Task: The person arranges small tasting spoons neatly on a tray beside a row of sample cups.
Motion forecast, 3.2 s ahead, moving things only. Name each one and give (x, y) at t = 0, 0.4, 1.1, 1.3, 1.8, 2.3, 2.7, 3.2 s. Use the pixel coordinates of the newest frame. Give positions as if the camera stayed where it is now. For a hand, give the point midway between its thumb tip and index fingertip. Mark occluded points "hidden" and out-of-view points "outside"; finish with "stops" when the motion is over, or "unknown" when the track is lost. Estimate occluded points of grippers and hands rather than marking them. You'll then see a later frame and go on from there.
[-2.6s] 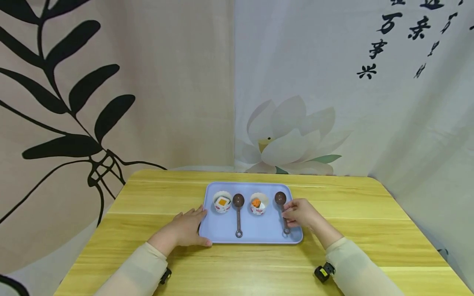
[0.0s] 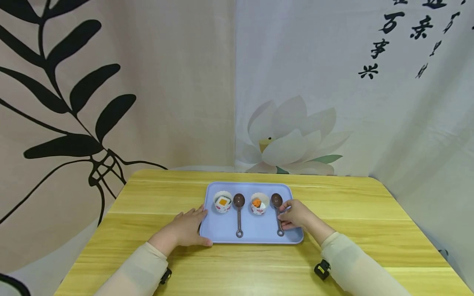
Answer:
right hand: (275, 215) (276, 214) (282, 211) (285, 210) (290, 208) (299, 210) (300, 212) (304, 212)

